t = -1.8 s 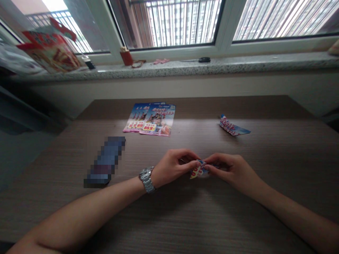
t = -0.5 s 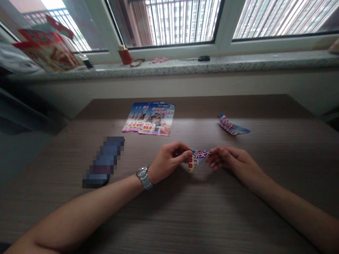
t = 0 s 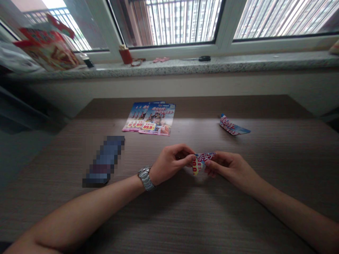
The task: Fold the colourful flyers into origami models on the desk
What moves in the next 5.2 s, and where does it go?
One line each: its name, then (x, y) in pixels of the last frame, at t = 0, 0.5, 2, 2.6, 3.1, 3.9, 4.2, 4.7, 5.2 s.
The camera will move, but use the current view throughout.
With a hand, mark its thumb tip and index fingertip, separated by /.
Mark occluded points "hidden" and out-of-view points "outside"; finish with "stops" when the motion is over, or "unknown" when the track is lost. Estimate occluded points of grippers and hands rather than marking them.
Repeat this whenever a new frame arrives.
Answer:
small colourful folded flyer origami: (202, 162) (202, 163) (202, 160) (201, 158) (201, 164) (199, 168) (200, 170) (199, 167) (200, 165)
left hand: (197, 159)/(196, 158) (198, 159)/(196, 159) (199, 162)/(193, 162) (198, 159)/(192, 160) (200, 163)/(198, 157) (199, 162)/(198, 163) (201, 168)/(199, 169) (197, 163)/(196, 164) (198, 162)/(196, 163)
right hand: (206, 163)/(206, 168) (209, 159)/(206, 171) (206, 163)/(204, 168) (206, 164)/(203, 169) (206, 169)/(204, 174) (206, 167)/(204, 171) (206, 172)/(205, 175) (208, 166)/(205, 169) (209, 165)/(204, 166)

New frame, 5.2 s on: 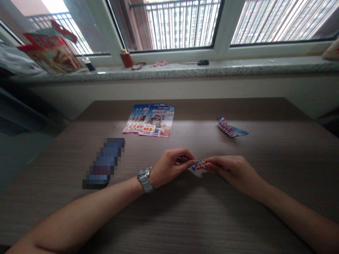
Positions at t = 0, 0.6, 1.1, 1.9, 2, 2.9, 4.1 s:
small colourful folded flyer origami: (199, 167) (201, 162) (200, 153) (197, 158) (197, 157) (199, 154) (199, 159)
left hand: (197, 164)/(195, 164) (195, 161)/(196, 160) (193, 165)/(201, 160) (194, 178)/(200, 163) (192, 178)/(199, 165) (193, 173)/(201, 161) (195, 165)/(198, 159)
right hand: (208, 166)/(203, 167) (212, 164)/(206, 165) (214, 161)/(203, 155) (203, 170)/(196, 150) (203, 170)/(195, 150) (208, 166)/(203, 146) (206, 162)/(198, 157)

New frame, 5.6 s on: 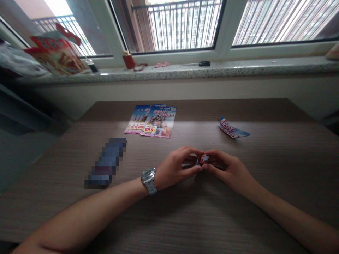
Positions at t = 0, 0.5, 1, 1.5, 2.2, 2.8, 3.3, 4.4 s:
left hand: (203, 171)/(204, 157) (199, 167)/(203, 154) (201, 167)/(203, 155) (197, 166)/(204, 155) (192, 162)/(204, 156) (198, 163)/(203, 158) (200, 165)/(204, 162) (199, 163)/(198, 162)
right hand: (205, 166)/(202, 160) (207, 165)/(202, 157) (206, 166)/(202, 157) (208, 165)/(202, 155) (210, 163)/(205, 155) (207, 165)/(203, 159) (204, 170)/(204, 161) (205, 169)/(202, 167)

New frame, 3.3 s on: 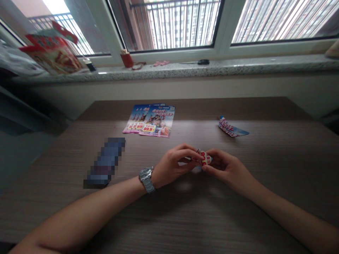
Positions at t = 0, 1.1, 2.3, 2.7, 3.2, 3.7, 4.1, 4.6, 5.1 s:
small colourful folded flyer origami: (203, 159) (200, 163) (198, 170) (199, 172) (199, 171) (197, 171) (199, 167) (199, 165) (203, 159)
left hand: (198, 164)/(203, 161) (198, 162)/(196, 161) (201, 168)/(199, 168) (199, 168)/(198, 169) (199, 166)/(197, 168) (197, 164)/(195, 167) (199, 165)/(198, 165) (196, 163)/(196, 163) (196, 173)/(204, 161)
right hand: (203, 169)/(202, 160) (204, 168)/(200, 166) (202, 170)/(201, 175) (202, 169)/(202, 174) (203, 168)/(201, 173) (202, 171)/(197, 172) (205, 165)/(200, 168) (205, 165)/(199, 163) (209, 158)/(205, 155)

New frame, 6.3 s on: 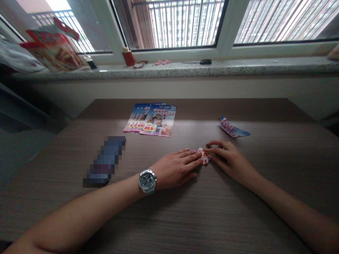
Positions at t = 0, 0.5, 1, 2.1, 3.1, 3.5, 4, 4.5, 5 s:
small colourful folded flyer origami: (204, 157) (204, 157) (204, 156) (202, 155) (201, 155) (201, 154) (201, 158) (202, 164) (202, 162)
left hand: (196, 176)/(207, 161) (197, 176)/(206, 160) (198, 176)/(208, 163) (196, 172)/(205, 157) (196, 169)/(203, 158) (193, 159)/(194, 150) (196, 158)/(196, 156) (199, 167)/(198, 165) (197, 159)/(197, 159)
right hand: (211, 157)/(203, 152) (213, 154)/(203, 151) (212, 155)/(203, 151) (213, 160)/(204, 158) (206, 161)/(202, 150) (205, 161)/(203, 151) (206, 162)/(204, 154) (206, 164)/(203, 167) (211, 159)/(208, 162)

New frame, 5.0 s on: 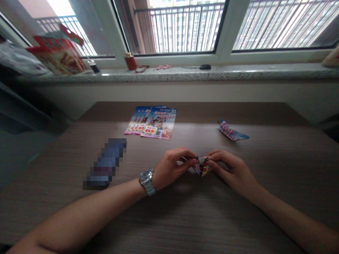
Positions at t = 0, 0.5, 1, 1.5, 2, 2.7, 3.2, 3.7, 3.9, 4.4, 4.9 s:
small colourful folded flyer origami: (202, 166) (201, 155) (201, 159) (199, 160) (198, 162) (198, 162) (198, 160) (198, 162) (201, 162) (197, 161) (196, 159)
left hand: (197, 162)/(197, 163) (191, 153)/(190, 152) (188, 158)/(193, 157) (189, 161)/(195, 160) (196, 169)/(198, 165) (195, 169)/(198, 165) (194, 167)/(196, 165) (193, 165)/(195, 158) (193, 163)/(194, 160) (192, 159)/(194, 157) (193, 160)/(193, 158)
right hand: (210, 163)/(208, 165) (214, 157)/(212, 157) (214, 160)/(212, 161) (209, 167)/(203, 161) (206, 169)/(204, 167) (207, 167)/(202, 167) (208, 166)/(203, 166) (207, 165)/(204, 165) (208, 163)/(204, 159) (207, 164)/(199, 158) (205, 172)/(196, 160)

